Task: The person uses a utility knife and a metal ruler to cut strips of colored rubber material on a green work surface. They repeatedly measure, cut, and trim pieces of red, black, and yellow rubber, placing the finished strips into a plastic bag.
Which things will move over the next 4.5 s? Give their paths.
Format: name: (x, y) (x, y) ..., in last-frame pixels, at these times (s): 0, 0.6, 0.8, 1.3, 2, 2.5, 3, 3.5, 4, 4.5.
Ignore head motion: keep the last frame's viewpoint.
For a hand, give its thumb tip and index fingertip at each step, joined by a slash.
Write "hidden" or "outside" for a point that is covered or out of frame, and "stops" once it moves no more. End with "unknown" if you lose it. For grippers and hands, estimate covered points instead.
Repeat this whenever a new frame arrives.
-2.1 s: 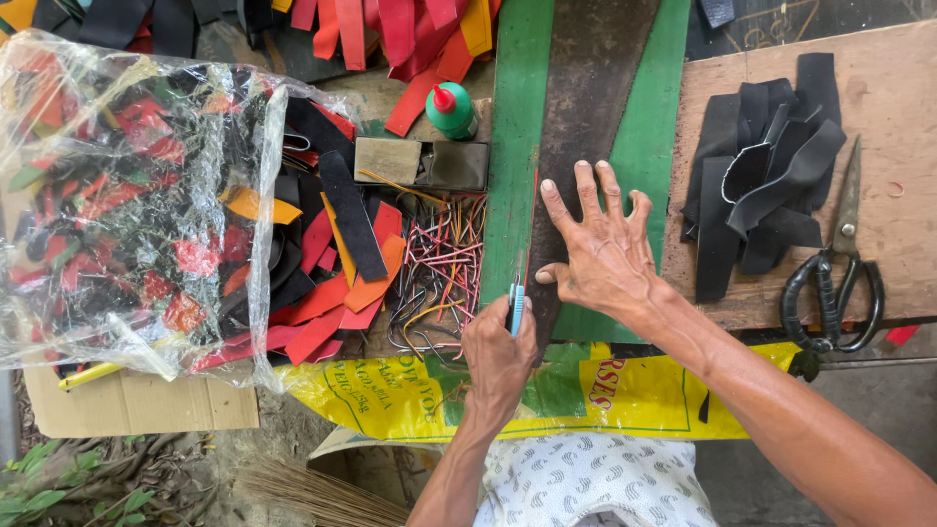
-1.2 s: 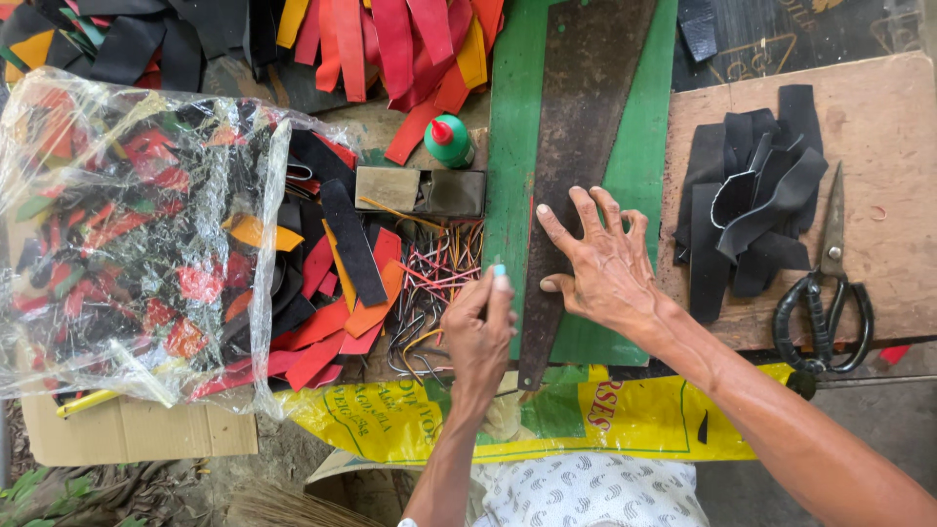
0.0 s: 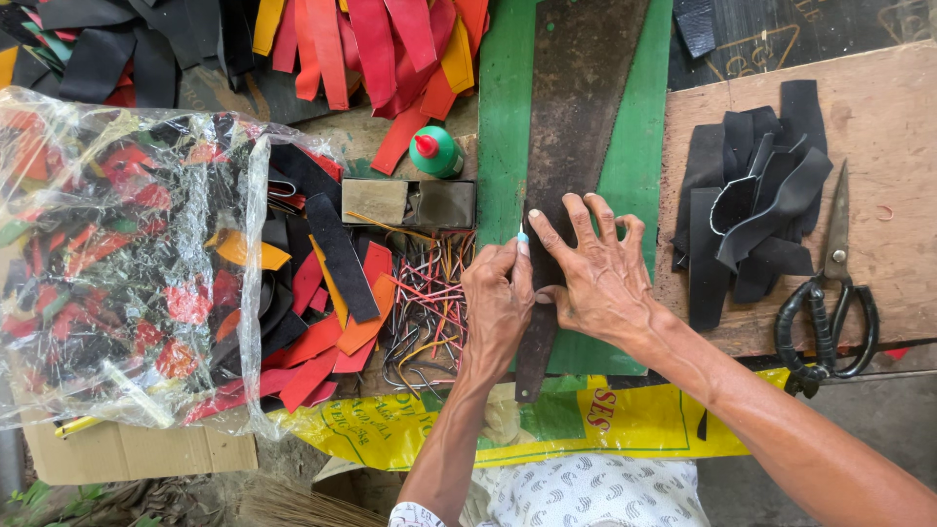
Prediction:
light blue utility knife: (521, 242) (522, 245) (521, 268) (513, 261) (521, 233) (520, 240) (484, 278) (492, 387) (399, 376) (469, 369)
rusty saw blade: (572, 146) (571, 148) (571, 145) (574, 141) (572, 140) (571, 140) (570, 138) (566, 157) (525, 161) (553, 152)
red rubber strip: hidden hidden hidden hidden hidden hidden hidden (527, 283) (527, 283) (619, 283)
left hand: (525, 247)/(525, 244) (525, 255)/(527, 249) (524, 284)/(524, 277) (512, 270)/(511, 259) (522, 238)/(523, 242) (524, 246)/(524, 252) (491, 286)/(491, 285) (515, 384)/(503, 386) (426, 363)/(420, 360) (496, 364)/(489, 362)
right hand: (549, 299)/(534, 217) (553, 298)/(535, 217) (550, 297)/(535, 214) (544, 296)/(535, 212) (549, 293)/(534, 211) (551, 291)/(533, 212) (542, 285)/(532, 203) (573, 235)/(591, 182) (544, 259)/(577, 181) (622, 252)/(642, 199)

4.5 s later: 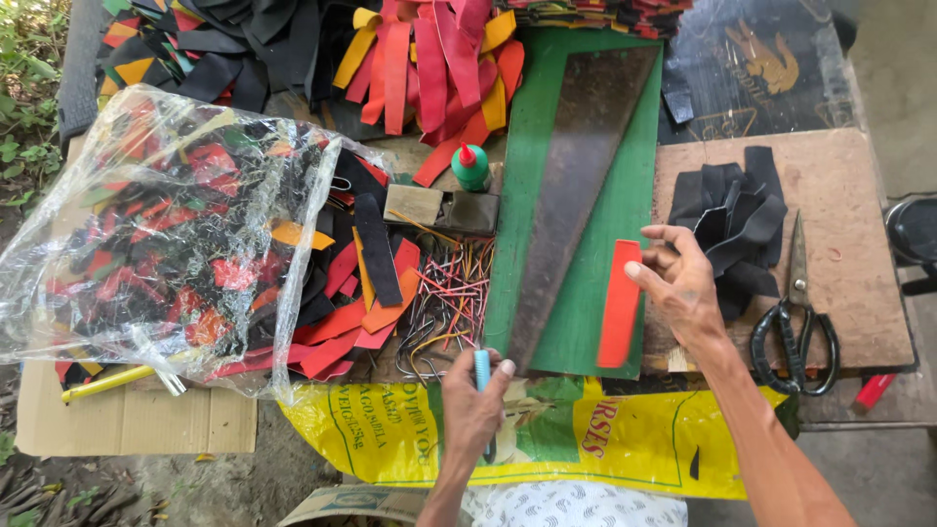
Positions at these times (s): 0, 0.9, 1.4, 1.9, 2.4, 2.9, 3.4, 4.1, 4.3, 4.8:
light blue utility knife: (482, 370) (467, 347) (466, 356) (484, 369) (493, 374) (446, 325) (442, 319) (511, 395) (519, 401) (512, 388)
rusty saw blade: (572, 183) (586, 169) (586, 169) (586, 169) (590, 175) (573, 162) (567, 160) (589, 201) (600, 207) (594, 188)
red rubber strip: (621, 303) (472, 46) stops
black rubber strip: (376, 250) (376, 250) (375, 227) (599, 282) (599, 282) (593, 282) (593, 279) (593, 279) (593, 279) hidden
left hand: (507, 366)/(500, 367) (478, 332)/(492, 350) (474, 334)/(492, 348) (515, 363)/(495, 355) (526, 365)/(509, 351) (467, 319)/(474, 317) (463, 314)/(470, 312) (534, 392)/(535, 386) (544, 394)/(544, 388) (536, 379)/(538, 382)
right hand: (624, 274)/(640, 235) (426, 281)/(410, 259) (411, 264)/(400, 257) (616, 378)/(609, 365) (603, 325)/(611, 285) (589, 351)/(599, 289) (504, 389)/(478, 354) (606, 284)/(618, 250) (581, 279)/(590, 239) (565, 262)/(568, 218)

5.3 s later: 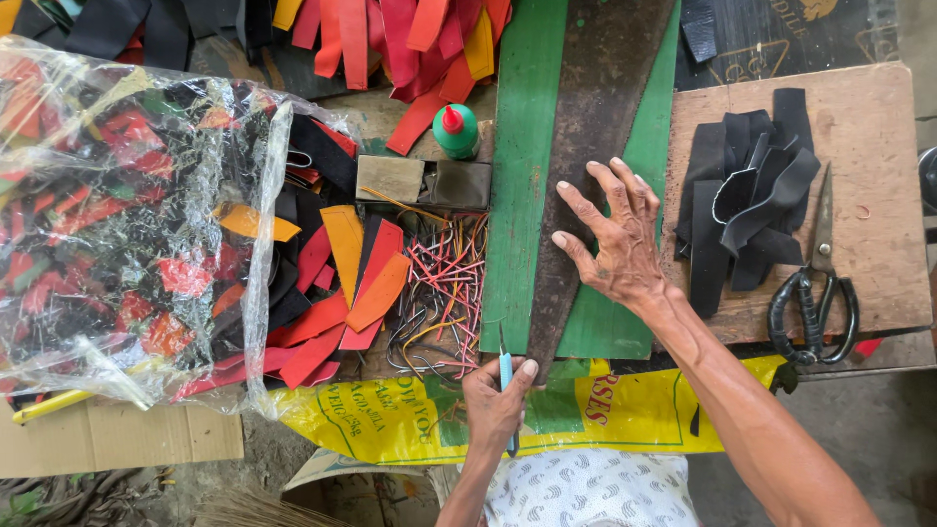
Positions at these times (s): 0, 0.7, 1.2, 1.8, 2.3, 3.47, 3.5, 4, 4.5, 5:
light blue utility knife: (507, 372) (474, 373) (416, 358) (477, 352) (475, 357) (448, 360) (449, 359) (450, 310) (439, 311) (416, 354)
rusty saw blade: (587, 146) (578, 157) (550, 149) (589, 129) (578, 145) (567, 128) stops
black rubber strip: hidden hidden (610, 300) (750, 196) (751, 119) (745, 114) stops
orange rubber strip: (379, 291) (379, 291) (379, 291) (379, 291) (379, 291) (492, 274) (494, 279) (502, 294) (510, 296) outside
pile of black rubber strips: (747, 196) (747, 196) (747, 196) (772, 174) (772, 86) (771, 117) stops
left hand: (530, 364)/(531, 368) (500, 361)/(505, 364) (440, 345)/(448, 340) (502, 343)/(504, 343) (493, 349)/(499, 368) (467, 349)/(480, 342) (466, 346)/(480, 335) (486, 297)/(484, 289) (462, 290)/(474, 291) (427, 331)/(445, 329)
right hand: (557, 239)/(562, 190) (593, 231)/(603, 195) (620, 312)/(629, 287) (688, 260)/(714, 211) (706, 192)/(726, 132) (523, 301)/(506, 295) (532, 313)/(515, 309) (530, 334)/(517, 322) (538, 328)/(540, 328) (439, 252)/(422, 210)

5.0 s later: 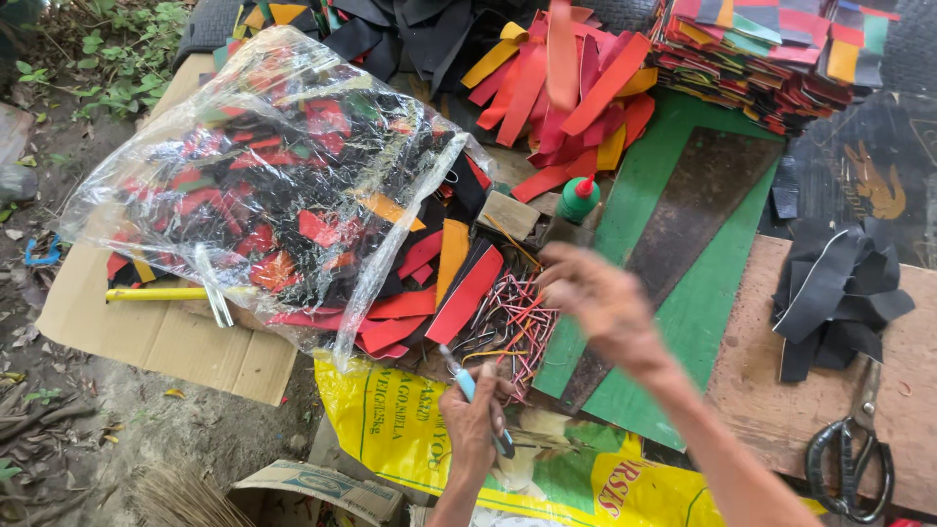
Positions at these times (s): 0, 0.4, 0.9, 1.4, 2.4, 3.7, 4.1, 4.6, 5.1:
light blue utility knife: (466, 385) (436, 392) (438, 382) (454, 379) (530, 408) (524, 444) (527, 438) stops
rusty saw blade: (678, 234) (678, 234) (678, 234) (678, 234) (685, 256) (673, 290) (672, 281) stops
red rubber strip: (464, 296) (473, 284) (479, 283) (564, 320) (681, 372) (613, 330) (613, 330) (613, 330) hidden
left hand: (485, 368)/(498, 374) (443, 375)/(463, 384) (447, 363)/(467, 371) (477, 369)/(485, 373) (556, 408)/(536, 393) (556, 441)/(557, 445) stops
right hand: (553, 295)/(547, 260) (434, 354)/(434, 309) (459, 321)/(457, 312) (622, 320)/(614, 310) (646, 427)/(679, 378) (650, 351)/(674, 318) (622, 337)/(638, 300) stops

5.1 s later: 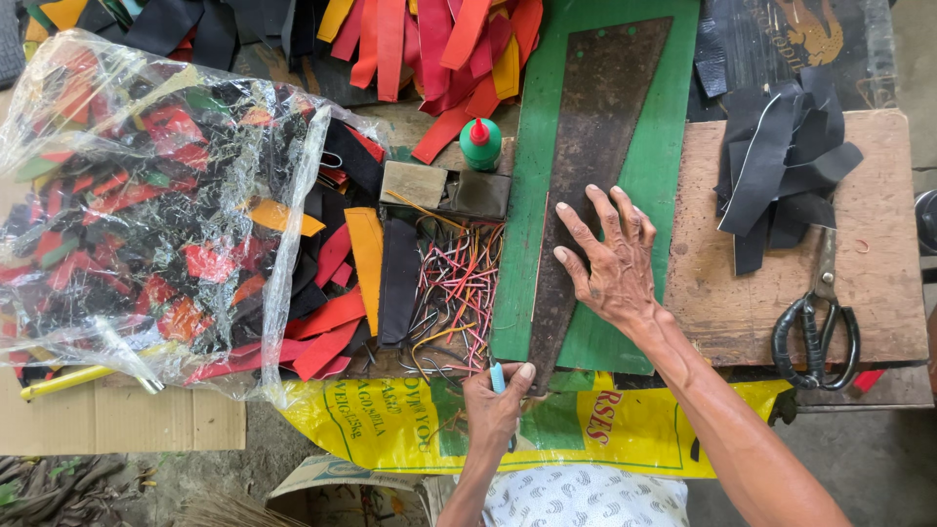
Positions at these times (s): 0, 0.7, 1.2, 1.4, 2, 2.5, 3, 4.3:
light blue utility knife: (498, 378) (497, 378) (498, 380) (498, 382) (500, 380) (478, 387) (534, 243) (545, 239)
rusty saw blade: (587, 173) (588, 168) (584, 168) (585, 167) (586, 168) (593, 162) (600, 154) (597, 147)
left hand: (529, 368)/(531, 372) (528, 366)/(532, 374) (530, 368)/(534, 373) (530, 369)/(535, 374) (530, 369)/(535, 377) (504, 374)/(501, 370) (534, 247)/(537, 238) (543, 251)/(545, 240)
right hand: (559, 252)/(561, 210) (552, 268)/(560, 208) (548, 299)/(561, 210) (548, 299)/(562, 211) (548, 300)/(562, 209) (550, 294)/(564, 205) (561, 294)/(562, 206) (567, 293)/(559, 203)

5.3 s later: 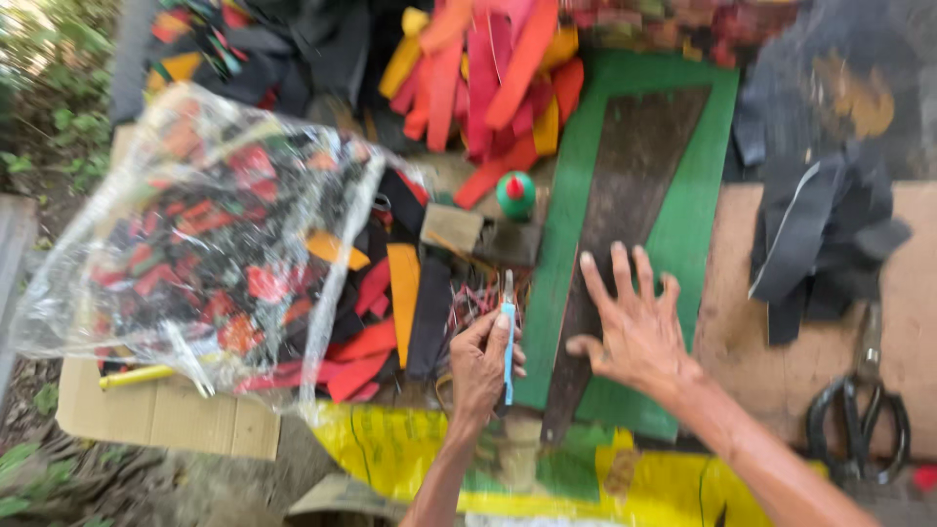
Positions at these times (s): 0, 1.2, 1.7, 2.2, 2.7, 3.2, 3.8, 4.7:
light blue utility knife: (508, 325) (510, 285) (485, 256) (488, 260) (504, 276) (474, 258) (529, 287) (571, 274)
left hand: (508, 327)/(521, 331) (501, 277)/(513, 298) (495, 274)/(495, 270) (496, 274)/(494, 267) (502, 287)/(498, 271) (478, 261)/(489, 274) (530, 297)/(539, 294) (572, 277)/(573, 265)

